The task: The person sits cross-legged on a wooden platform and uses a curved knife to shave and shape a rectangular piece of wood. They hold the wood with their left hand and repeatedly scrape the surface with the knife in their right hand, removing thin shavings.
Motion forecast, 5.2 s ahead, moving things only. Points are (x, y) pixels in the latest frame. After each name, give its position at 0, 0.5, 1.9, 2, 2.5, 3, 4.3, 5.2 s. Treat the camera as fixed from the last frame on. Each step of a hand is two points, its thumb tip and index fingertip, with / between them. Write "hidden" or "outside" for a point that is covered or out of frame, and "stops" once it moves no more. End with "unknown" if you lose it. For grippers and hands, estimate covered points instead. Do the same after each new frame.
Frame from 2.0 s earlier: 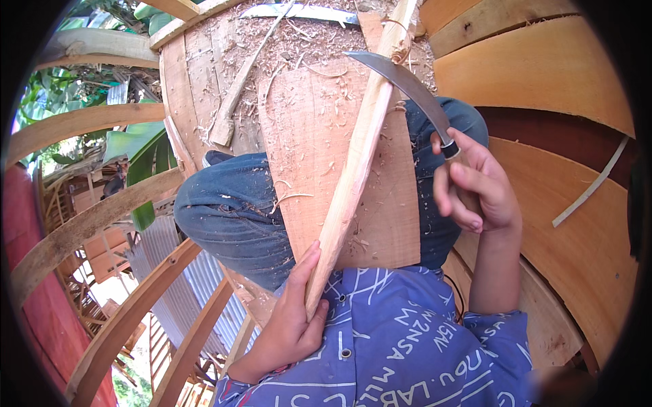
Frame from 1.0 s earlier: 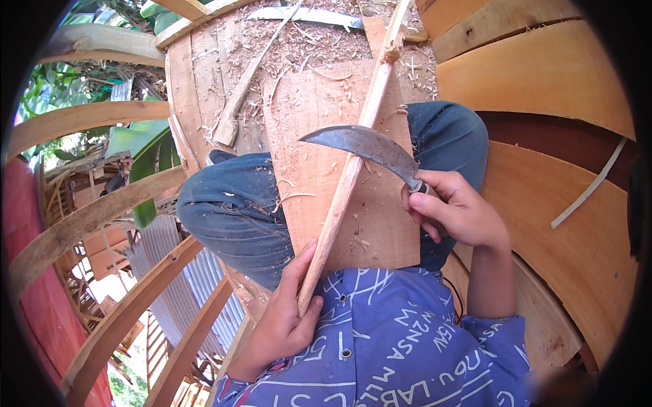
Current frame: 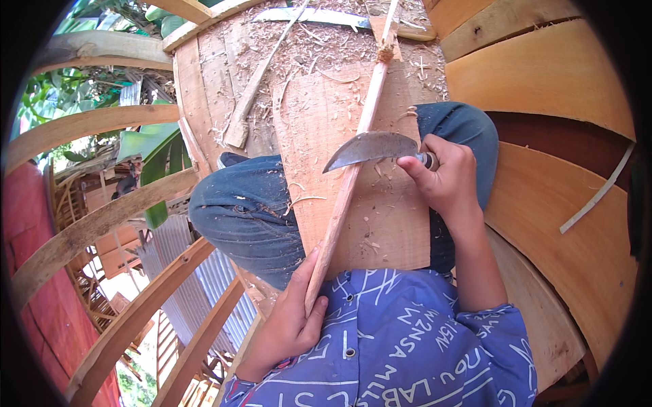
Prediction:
curved knife with wooden handle: (392, 147) (385, 125) (430, 121) (434, 116) (412, 196) (450, 122) (440, 138) (457, 138)
long notched wooden plank: (354, 163) (342, 158) (368, 158) (369, 157) (372, 158) (372, 159) (379, 163) (381, 170)
left hand: (323, 299)/(314, 249) (319, 297)/(306, 246) (337, 301)/(330, 247) (337, 299)/(330, 245) (336, 300)/(330, 245) (338, 301)/(333, 246) (344, 306)/(340, 248) (344, 306)/(342, 246)
right hand: (390, 160)/(429, 166) (377, 139)/(422, 138) (424, 137)/(474, 161) (428, 131)/(478, 156) (407, 204)/(456, 204) (439, 137)/(481, 160) (431, 154)/(474, 171) (446, 153)/(502, 176)

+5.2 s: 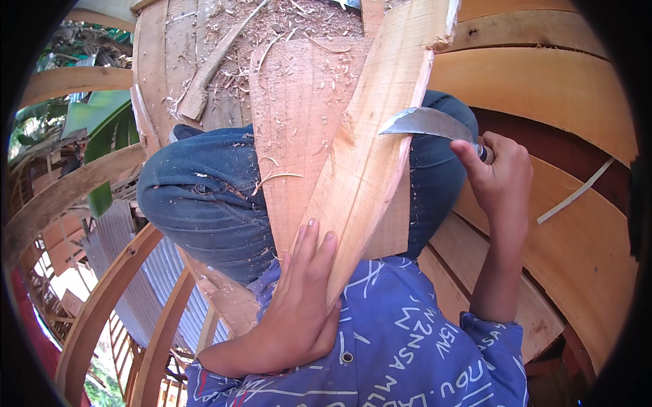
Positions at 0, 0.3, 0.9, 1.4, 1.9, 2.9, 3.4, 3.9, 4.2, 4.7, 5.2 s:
curved knife with wooden handle: (451, 127) (463, 107) (467, 74) (462, 98) (476, 88) (372, 115) (353, 96) (371, 51) (372, 56) (363, 109) (378, 53)
long notched wooden plank: (371, 151) (373, 149) (368, 149) (367, 138) (367, 134) (327, 126) (309, 121) (313, 116) (317, 110) (322, 105) (325, 103)
left hand: (327, 303)/(327, 235) (332, 300)/(334, 233) (329, 304)/(333, 232) (323, 298)/(320, 231) (323, 301)/(318, 229) (303, 306)/(282, 230) (292, 310)/(271, 234) (293, 311)/(270, 236) (291, 306)/(272, 228) (303, 307)/(284, 228) (311, 311)/(291, 221)
right hand: (443, 140)/(489, 169) (456, 118)/(505, 154) (459, 81)/(501, 120) (494, 149)/(467, 151) (490, 138)/(488, 118) (376, 127)/(408, 145) (354, 107)/(394, 117) (371, 60)/(406, 91) (372, 66)/(404, 92) (362, 119)/(405, 131) (378, 62)/(416, 90)

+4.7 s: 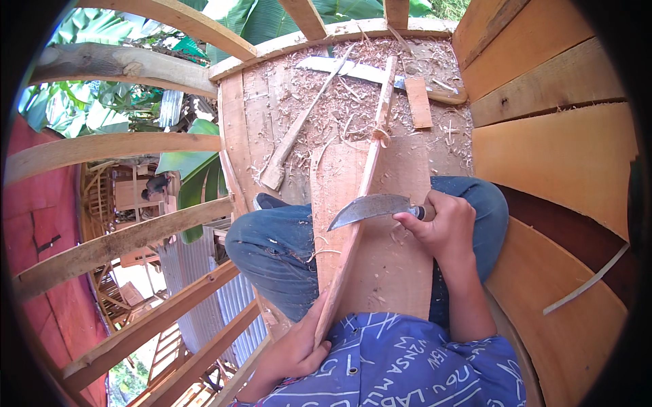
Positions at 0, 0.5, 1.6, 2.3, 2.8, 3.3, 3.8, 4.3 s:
curved knife with wooden handle: (394, 205) (411, 150) (407, 161) (394, 183) (410, 157) (415, 146) (422, 140) (393, 173)
long notched wooden plank: (364, 199) (364, 200) (352, 189) (350, 193) (360, 195) (360, 196) (350, 200) (339, 209)
left hand: (325, 345)/(324, 290) (329, 349)/(327, 286) (311, 340)/(313, 285) (310, 340)/(311, 284) (321, 340)/(319, 283) (324, 337)/(322, 280) (320, 331)/(315, 276) (321, 331)/(313, 276)
right hand: (388, 216)/(434, 220) (408, 161)/(448, 179) (425, 213)/(414, 201) (420, 214)/(411, 205) (434, 191)/(423, 196) (430, 186)/(427, 179) (431, 176)/(427, 179) (421, 182)/(415, 186)

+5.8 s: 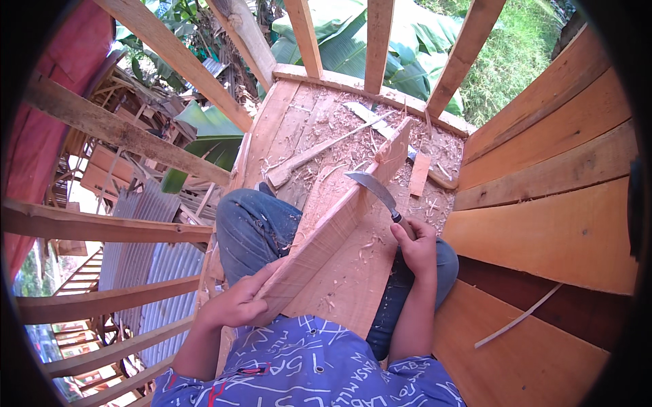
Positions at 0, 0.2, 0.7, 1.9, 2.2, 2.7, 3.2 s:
curved knife with wooden handle: (388, 200) (404, 192) (404, 193) (423, 181) (394, 193) (395, 200) (385, 200)
long notched wooden plank: (338, 220) (336, 217) (334, 217) (338, 206) (341, 212) (335, 214) (325, 213)
left hand: (263, 307)/(287, 258) (262, 307)/(285, 258) (260, 304)/(282, 255) (274, 308)/(292, 257) (279, 311)/(297, 261) (277, 306)/(295, 258) (269, 299)/(288, 256)
right hand: (396, 222)/(401, 219) (406, 215)/(409, 216) (403, 214)/(405, 216) (420, 210)/(412, 218) (400, 218)/(395, 226) (390, 226)/(382, 227) (374, 232)/(380, 220)

